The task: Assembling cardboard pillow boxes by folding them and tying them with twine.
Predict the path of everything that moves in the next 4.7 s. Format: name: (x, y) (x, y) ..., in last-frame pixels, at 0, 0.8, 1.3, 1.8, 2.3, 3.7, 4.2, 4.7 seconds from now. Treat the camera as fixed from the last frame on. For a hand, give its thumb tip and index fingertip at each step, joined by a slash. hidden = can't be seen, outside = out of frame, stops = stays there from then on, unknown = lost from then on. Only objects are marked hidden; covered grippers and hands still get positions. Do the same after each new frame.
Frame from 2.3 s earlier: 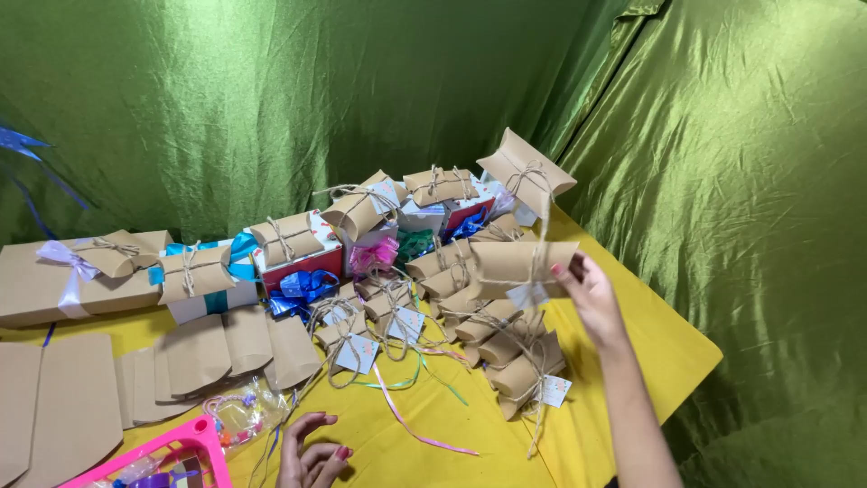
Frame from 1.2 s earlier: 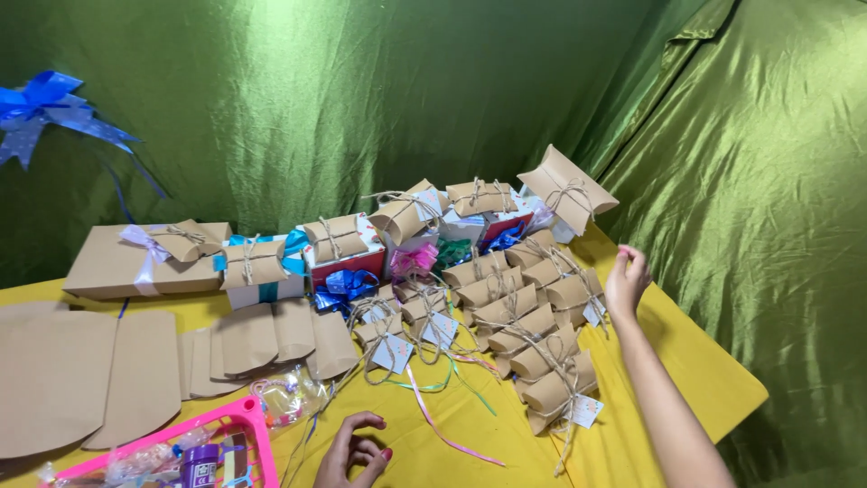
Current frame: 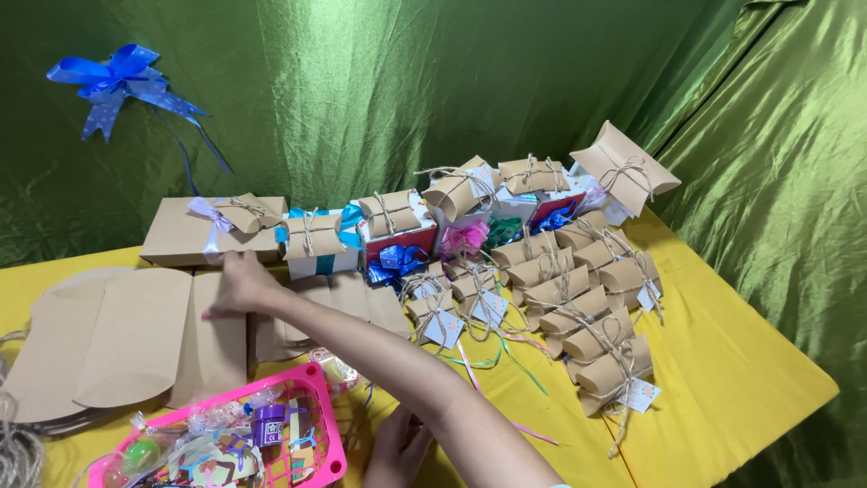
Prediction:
untied kraft pillow box: (211, 339) (378, 356) (408, 387) (409, 402) (410, 407) (390, 411) (434, 429) (451, 427)
left hand: (430, 423)/(429, 425) (412, 415)/(411, 393) (400, 397)/(393, 381) (427, 411)/(406, 362) (433, 443)/(408, 419) unknown
right hand: (197, 322)/(221, 262) (442, 338)/(449, 339) (438, 448)/(439, 354) (449, 435)/(425, 376) (444, 452)/(430, 392) (459, 420)/(468, 422) (469, 446)/(485, 392) (495, 431)/(491, 407)

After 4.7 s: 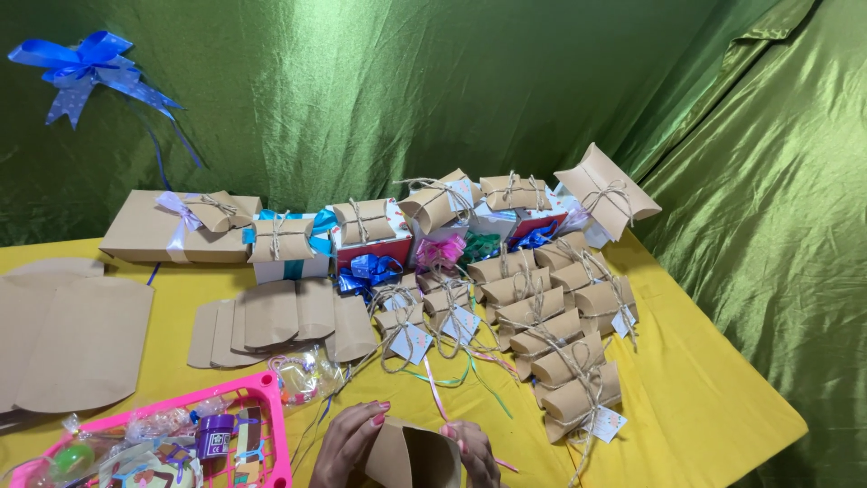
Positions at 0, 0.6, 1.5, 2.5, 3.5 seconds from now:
untied kraft pillow box: (409, 458) (389, 452) (377, 429) (408, 397) (396, 400)
left hand: outside/(381, 415) (395, 460)/(373, 408) (382, 450)/(376, 435) (387, 485)/(396, 460) (377, 455)/(391, 457)
right hand: (456, 464)/(453, 439) (425, 478)/(419, 469) (431, 480)/(413, 466) (430, 471)/(421, 461) (425, 455)/(426, 446)

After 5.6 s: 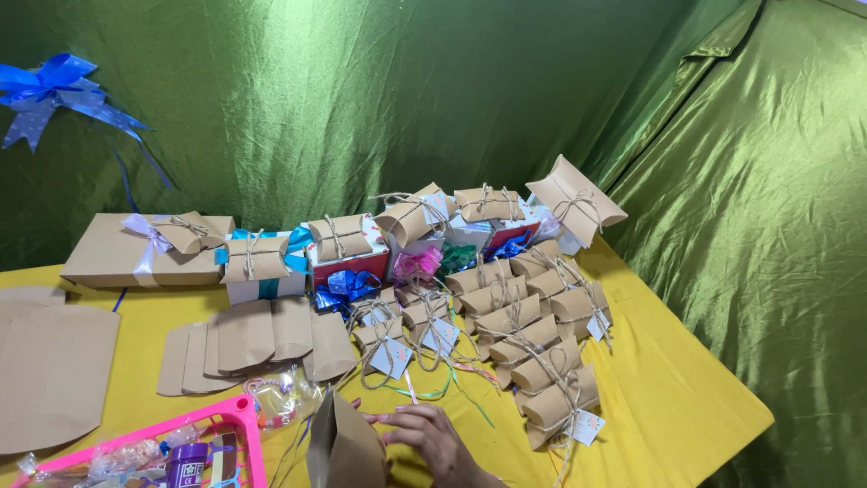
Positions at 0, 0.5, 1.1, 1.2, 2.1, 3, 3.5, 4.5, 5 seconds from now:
untied kraft pillow box: (347, 447) (392, 464) (396, 472) (394, 473) (381, 395) (389, 413) (389, 414) (398, 472) (385, 452)
right hand: (405, 485)/(389, 441) (400, 469)/(385, 426) outside/(392, 427) outside/(386, 429) (390, 451)/(389, 419) (388, 453)/(391, 428) (390, 455)/(391, 430) (402, 456)/(397, 423) (406, 446)/(399, 421)

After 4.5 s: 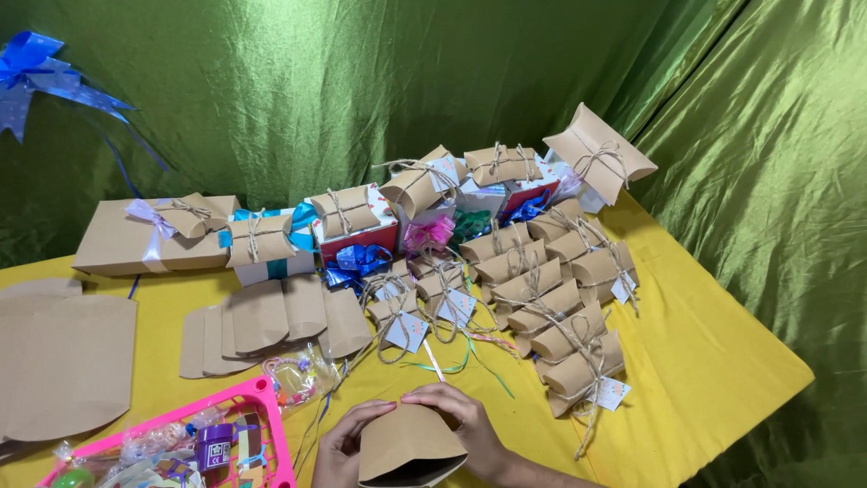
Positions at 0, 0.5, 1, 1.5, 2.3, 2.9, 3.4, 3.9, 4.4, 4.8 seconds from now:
untied kraft pillow box: (409, 445) (396, 426) (400, 426) (403, 432) (410, 441) (383, 436) (427, 447) (437, 442) (380, 452) (363, 450)
left hand: (391, 438)/(392, 408) (399, 444)/(388, 405) (393, 434)/(389, 401) (394, 443)/(389, 400) (395, 444)/(375, 387) (386, 430)/(359, 374) (401, 474)/(413, 400) (413, 465)/(405, 396) (399, 439)/(389, 416) (362, 426)/(367, 424)
right hand: (411, 432)/(405, 399) (415, 421)/(407, 398) (410, 422)/(405, 395) (410, 421)/(405, 396) (405, 447)/(408, 413) (398, 460)/(393, 410) (409, 421)/(399, 377) (406, 421)/(400, 374) (402, 472)/(378, 396) (351, 422)/(320, 392)

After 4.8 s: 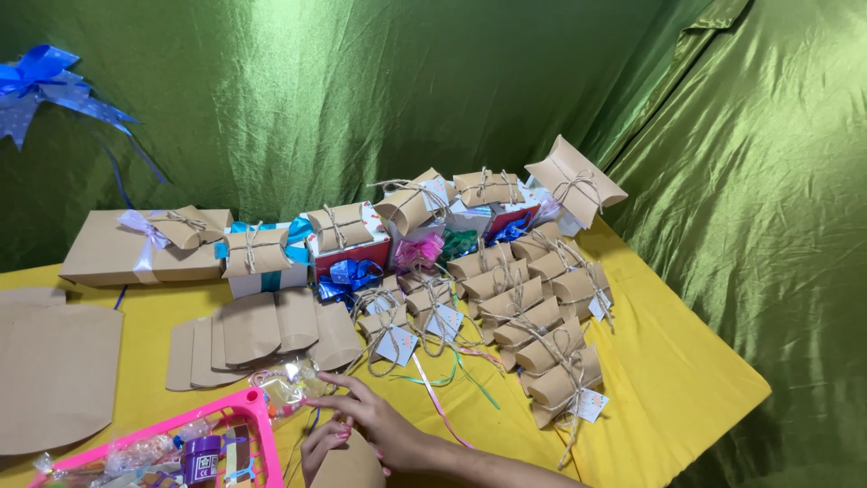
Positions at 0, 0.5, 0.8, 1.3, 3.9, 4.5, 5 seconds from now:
untied kraft pillow box: (348, 466) (349, 459) (354, 456) (354, 443) hidden hidden (349, 437)
clear bag with bead bracelet: (287, 388) (287, 388) (295, 393) (388, 402) (392, 395) (394, 394) (406, 372)
left hand: (348, 442)/(353, 439) (342, 434)/(351, 437) (347, 443)/(356, 438) (362, 422)/(359, 425) unknown
right hand: (340, 434)/(310, 403) (353, 409)/(337, 383) (345, 420)/(326, 387) (403, 384)/(407, 358) (413, 377)/(408, 389) (409, 379)/(412, 374) (416, 374)/(412, 364)

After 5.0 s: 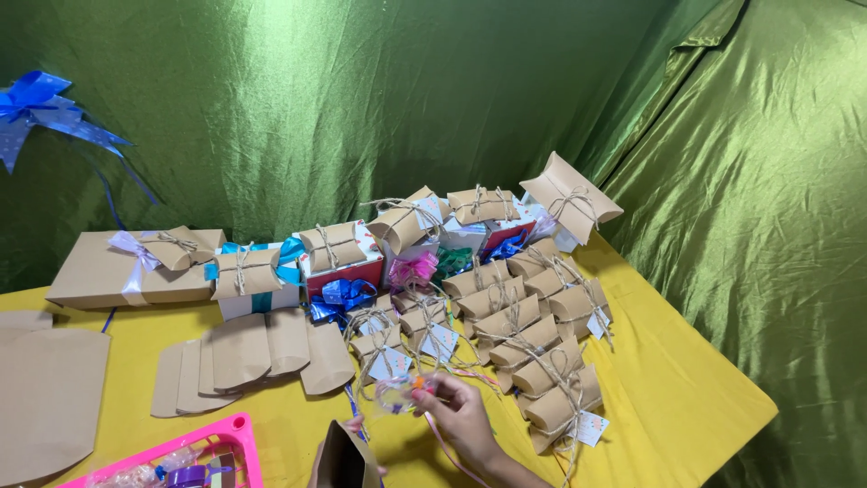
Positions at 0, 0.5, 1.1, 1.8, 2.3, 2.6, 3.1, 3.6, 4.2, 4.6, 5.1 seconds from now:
untied kraft pillow box: (345, 461) (361, 448) (362, 445) (362, 459) (357, 461) (370, 462) (369, 450) (376, 436) (369, 442) (367, 434) (370, 425)
clear bag with bead bracelet: (402, 393) (449, 400) (421, 422) hidden hidden hidden hidden hidden hidden hidden hidden
left hand: (371, 455)/(362, 425) (330, 465)/(318, 411) (350, 463)/(322, 415) (335, 439)/(344, 409) outside/(342, 418) (358, 465)/(365, 425) (361, 465)/(362, 419) (337, 432)/(348, 408) outside/(351, 474) (364, 470)/(351, 460) (353, 465)/(326, 439)
right hand: (412, 395)/(409, 386) (464, 408)/(499, 385) (440, 426)/(443, 421) outside/(407, 450) (386, 485)/(373, 478) (404, 474)/(395, 453) (388, 477)/(375, 466) (425, 465)/(409, 472) (386, 479)/(379, 432) (386, 463)/(378, 438) (426, 417)/(411, 412)

